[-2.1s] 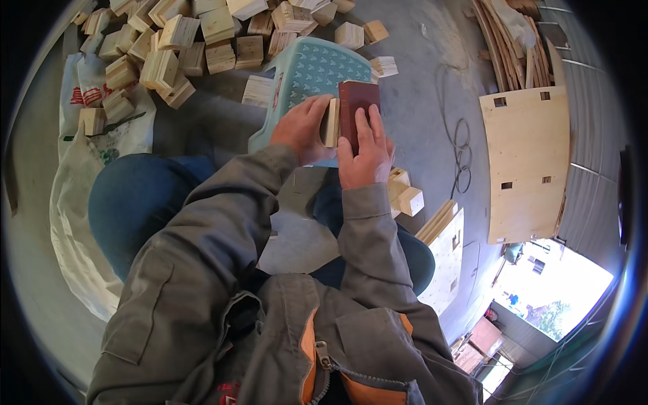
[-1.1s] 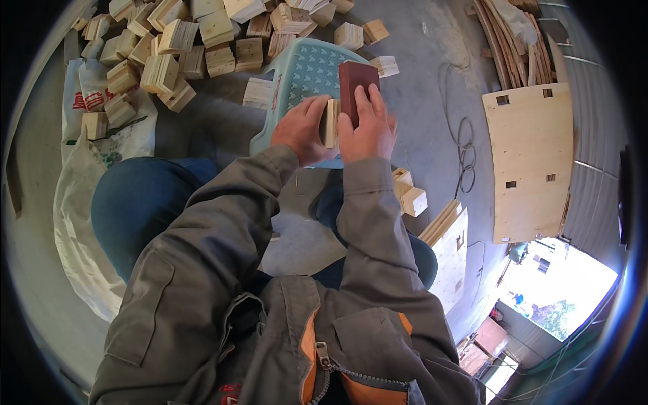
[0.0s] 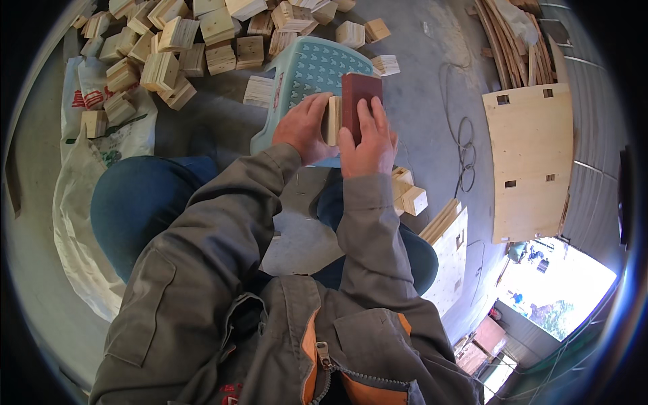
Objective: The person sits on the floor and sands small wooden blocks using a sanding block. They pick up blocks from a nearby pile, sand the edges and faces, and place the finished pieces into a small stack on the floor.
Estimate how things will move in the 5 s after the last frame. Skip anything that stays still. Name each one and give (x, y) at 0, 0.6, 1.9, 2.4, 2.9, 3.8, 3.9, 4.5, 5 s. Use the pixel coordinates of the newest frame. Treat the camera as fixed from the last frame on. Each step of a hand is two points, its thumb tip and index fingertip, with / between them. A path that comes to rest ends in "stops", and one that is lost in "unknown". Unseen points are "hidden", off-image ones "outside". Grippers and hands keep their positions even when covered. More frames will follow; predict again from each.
dark red sanding block: (361, 105) (365, 111) (389, 94) (438, 142) (426, 130) (434, 151) (434, 151) (427, 145) (426, 147)
left hand: (337, 143)/(329, 94) (336, 144)/(330, 95) (333, 146)/(330, 95) (318, 132)/(312, 87) (297, 73)/(291, 54) (317, 77)/(311, 82) (315, 78)/(309, 83) (297, 71)/(291, 75) (293, 169)/(296, 159)
right hand: (346, 132)/(360, 102) (352, 136)/(366, 106) (377, 114)/(395, 94) (420, 163)/(444, 147) (408, 148)/(430, 133) (428, 172)/(444, 149) (427, 172)/(443, 149) (420, 166)/(438, 142) (421, 165)/(434, 143)

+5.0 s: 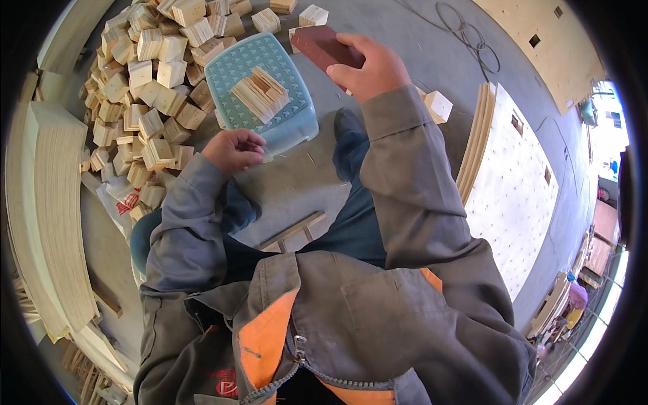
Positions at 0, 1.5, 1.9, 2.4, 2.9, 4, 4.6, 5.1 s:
dark red sanding block: (327, 51) (344, 61) (338, 68) (330, 73) (288, 88) (260, 92) (262, 101) (265, 104)
layered wooden block with dark notch: (260, 94) (260, 100) (261, 100) (256, 99) (206, 105) (181, 110) (192, 110) (210, 98)
left hand: (258, 153)/(259, 144) (264, 128)/(246, 95) (267, 127)/(238, 86) (260, 121)/(235, 88) (211, 130)/(164, 87) (191, 135)/(152, 110) (199, 135)/(161, 105) (212, 126)/(191, 91)
right hand: (332, 69)/(339, 40) (351, 82)/(356, 50) (347, 87)/(351, 55) (338, 92)/(339, 60) (297, 105)/(296, 75) (270, 116)/(266, 85) (273, 124)/(267, 95) (246, 136)/(251, 68)

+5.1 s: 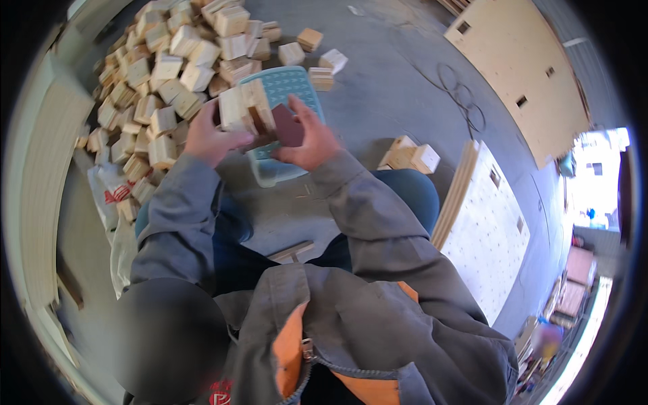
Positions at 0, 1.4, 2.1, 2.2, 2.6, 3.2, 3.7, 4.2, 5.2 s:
layered wooden block with dark notch: (247, 111) (274, 109) (392, 75) (410, 83) (444, 133) (415, 191) (420, 174) (421, 171) (415, 171)
left hand: (246, 137)/(230, 99) (255, 144)/(254, 93) (242, 127)/(232, 90) (239, 128)/(228, 92) (235, 147)/(230, 106) (232, 164)/(233, 130) (236, 168)/(237, 137) (239, 170)/(238, 139) (253, 172)/(254, 137)
right hand: (273, 154)/(290, 96) (279, 151)/(296, 90) (377, 103)/(415, 69) (390, 109)/(430, 78) (441, 141)/(441, 143) (405, 196)/(416, 206) (406, 180)/(423, 190) (405, 176)/(424, 188) (402, 221)/(412, 218)

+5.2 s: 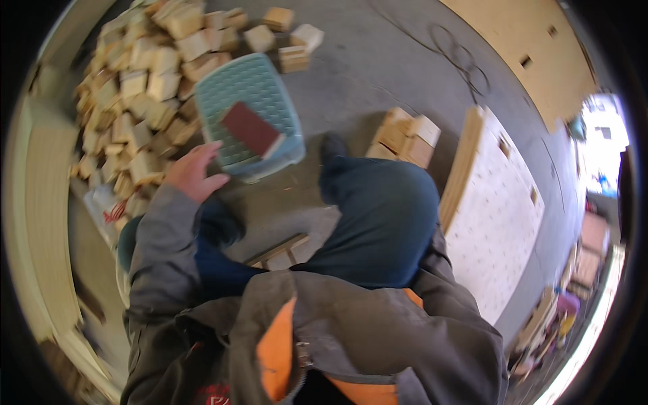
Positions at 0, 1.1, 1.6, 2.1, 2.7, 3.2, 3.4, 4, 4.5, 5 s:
pale layered wooden block: hidden (209, 134) (209, 134) (209, 134) (209, 134) (203, 137) (201, 138) (141, 126) (189, 140) (190, 147)
left hand: (223, 179)/(219, 142) (227, 198)/(224, 167) (227, 204)/(225, 173) (207, 176)/(196, 157) (217, 149)/(204, 127) (214, 146)/(207, 134) (200, 160)/(188, 144) (149, 154)/(126, 122) (202, 159)/(174, 128) (201, 166)/(188, 125)
right hand: (405, 204)/(417, 199) (278, 140)/(274, 97) (269, 150)/(265, 108) (270, 150)/(266, 108) (281, 162)/(270, 112) (290, 164)/(279, 113) (293, 166)/(282, 114) (257, 148)/(258, 102) (261, 155)/(266, 110) (258, 151)/(266, 104)

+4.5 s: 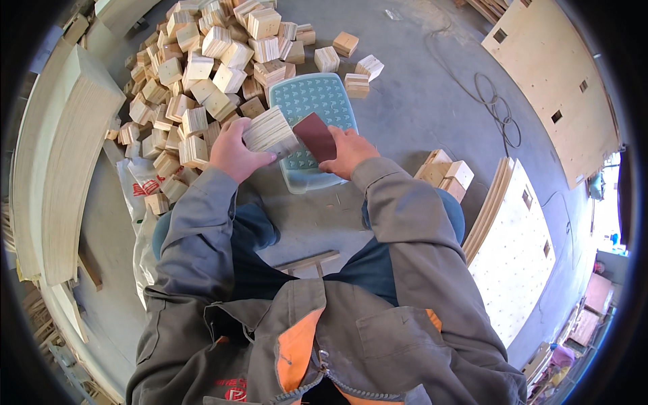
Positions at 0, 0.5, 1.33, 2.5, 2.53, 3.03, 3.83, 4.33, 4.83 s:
dark red sanding block: (317, 139) (316, 137) (360, 112) (329, 138) (330, 137) (327, 135) (328, 136) (326, 131) (328, 149)
pale layered wooden block: (270, 135) (270, 142) (312, 137) (303, 139) (303, 138) (303, 141) (303, 140) (303, 136) (306, 128)
left hand: (268, 157)/(246, 121) (265, 163)/(262, 122) (287, 132)/(306, 99) (310, 163)/(293, 119) (307, 162)/(293, 119) (297, 124)/(297, 115) (270, 115)/(266, 113) (314, 168)/(289, 113) (321, 158)/(297, 116)
right hand: (323, 167)/(334, 128) (318, 163)/(333, 122) (350, 133)/(380, 106) (333, 164)/(335, 125) (333, 162)/(336, 124) (331, 160)/(335, 125) (332, 159)/(337, 124) (321, 154)/(334, 116) (322, 173)/(319, 128)

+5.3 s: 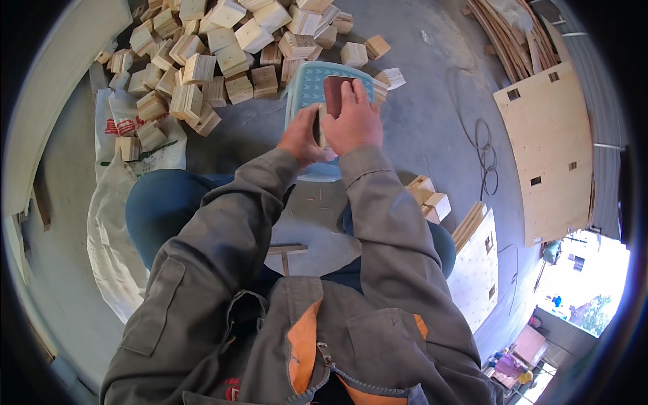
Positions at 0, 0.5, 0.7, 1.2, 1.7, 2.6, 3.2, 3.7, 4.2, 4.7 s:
dark red sanding block: (341, 101) (341, 146) (345, 146) (347, 112) (342, 135) (354, 144) (362, 140) (360, 101) (368, 143) (358, 96)
pale layered wooden block: (324, 126) (332, 118) (333, 120) (326, 128) (324, 131) (335, 126) stops
left hand: (333, 157)/(322, 106) (337, 148)/(322, 104) (339, 149)/(326, 109) (341, 150)/(324, 103) (339, 145)/(324, 107) (344, 148)/(326, 107) stops
right hand: (329, 115)/(347, 83) (328, 167)/(346, 132) (333, 166)/(347, 132) (335, 131)/(350, 99) (330, 154)/(344, 121) (341, 162)/(356, 129) (348, 158)/(364, 127) (349, 117)/(362, 88) (352, 162)/(371, 128) (345, 112)/(360, 82)

